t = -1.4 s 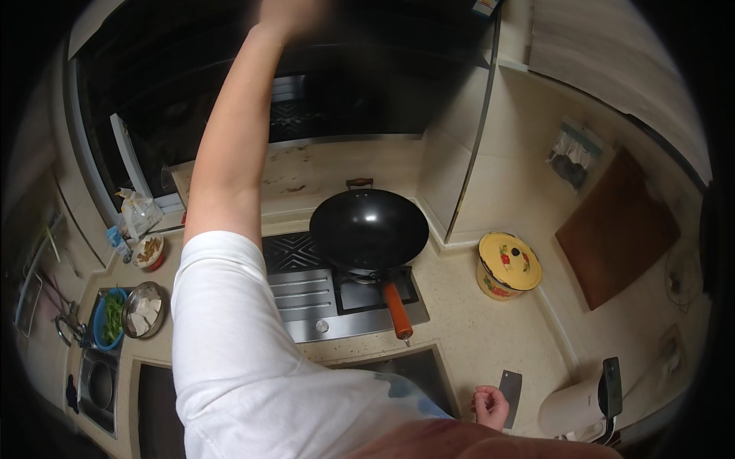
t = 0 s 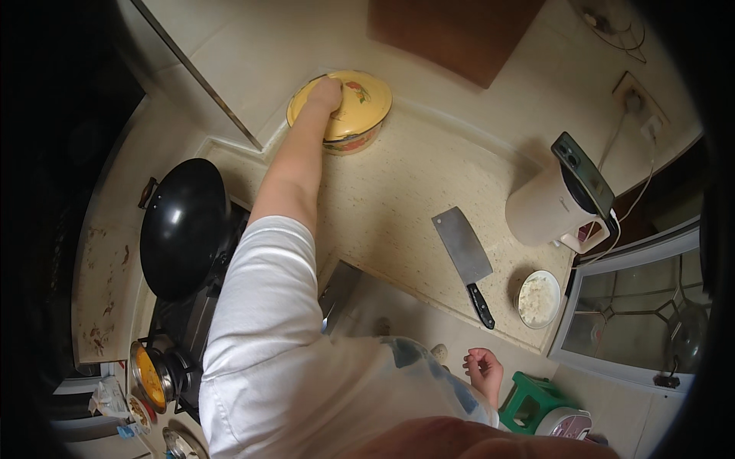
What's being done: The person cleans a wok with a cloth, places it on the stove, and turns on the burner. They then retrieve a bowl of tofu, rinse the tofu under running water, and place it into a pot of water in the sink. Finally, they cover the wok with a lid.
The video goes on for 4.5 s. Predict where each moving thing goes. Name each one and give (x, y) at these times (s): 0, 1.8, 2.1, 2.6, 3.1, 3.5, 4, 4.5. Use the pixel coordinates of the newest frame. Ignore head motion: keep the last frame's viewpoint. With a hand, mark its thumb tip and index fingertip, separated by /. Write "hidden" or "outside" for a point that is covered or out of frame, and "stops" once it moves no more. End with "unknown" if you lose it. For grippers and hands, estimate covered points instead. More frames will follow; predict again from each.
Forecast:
yellow floral enamel lid: (342, 103) (432, 183) (454, 208) stops
left hand: (337, 89)/(338, 87) (435, 169)/(436, 156) (450, 199)/(441, 189) (374, 387)/(363, 378) outside/(328, 458) outside outside outside
right hand: (470, 356)/(470, 352) (503, 356)/(501, 349) (510, 345)/(506, 340) (461, 351)/(465, 356) (348, 422)/(352, 423) outside (251, 453)/(253, 452) (243, 456)/(244, 453)

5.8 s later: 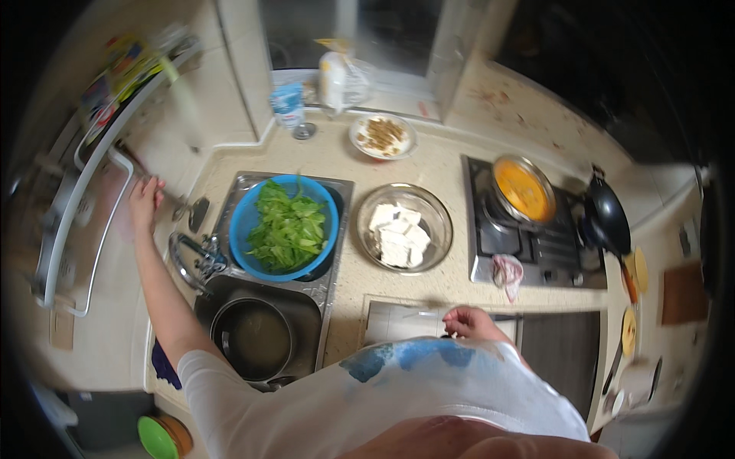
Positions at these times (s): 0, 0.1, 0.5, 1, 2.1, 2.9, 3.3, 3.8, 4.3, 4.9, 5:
yellow enamel oil pot: (637, 271) (637, 271) (637, 271) (637, 271) (637, 271) (637, 271) (637, 271) (637, 271) (637, 271) (629, 253) (630, 253)
long metal spatula: (161, 187) (167, 195) (187, 173) (359, 239) (599, 272) (646, 274) (642, 273) (633, 271) (630, 267) (634, 273) (633, 273)
left hand: (156, 178)/(159, 181) (162, 180)/(165, 182) (195, 178)/(197, 177) (359, 251)/(373, 237) (529, 318)/(530, 308) (522, 314)/(520, 310) (549, 324)/(547, 320) (551, 329)/(547, 325) (606, 281)/(602, 286) (614, 260)/(611, 267) (616, 260)/(613, 265)
right hand: (449, 325)/(447, 323) (447, 326)/(445, 324) (449, 325)/(448, 323) (475, 300)/(468, 296) (598, 323)/(592, 321) (647, 283)/(648, 290) (644, 278)/(646, 282) (635, 275)/(636, 274) (631, 277)/(632, 277) (635, 284)/(637, 283) (634, 283)/(635, 282)

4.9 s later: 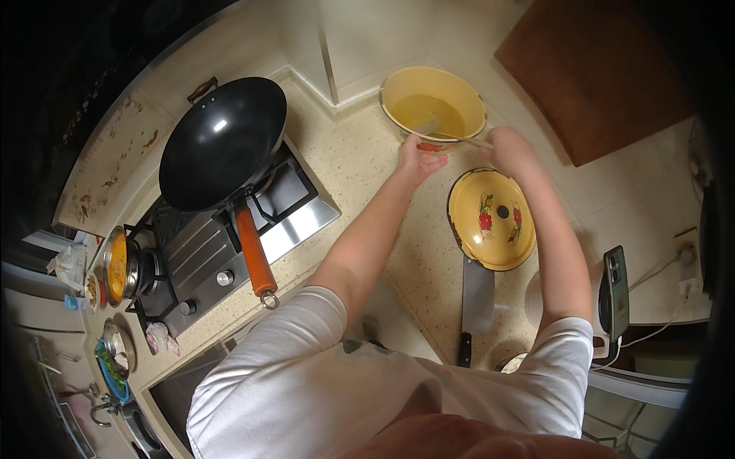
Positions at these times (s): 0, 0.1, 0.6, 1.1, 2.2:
yellow enamel oil pot: (433, 109) (433, 108) (420, 117) (376, 162) (348, 195)
long metal spatula: (462, 139) (461, 139) (455, 144) (419, 182) (418, 165)
left hand: (422, 136)/(433, 144) (423, 135)/(435, 139) (418, 146)/(425, 139) (377, 195)/(385, 183) (365, 220)/(371, 200)
right hand: (486, 153)/(493, 146) (482, 153)/(489, 147) (479, 159)/(486, 153) (455, 200)/(459, 191) (506, 196)/(503, 175)

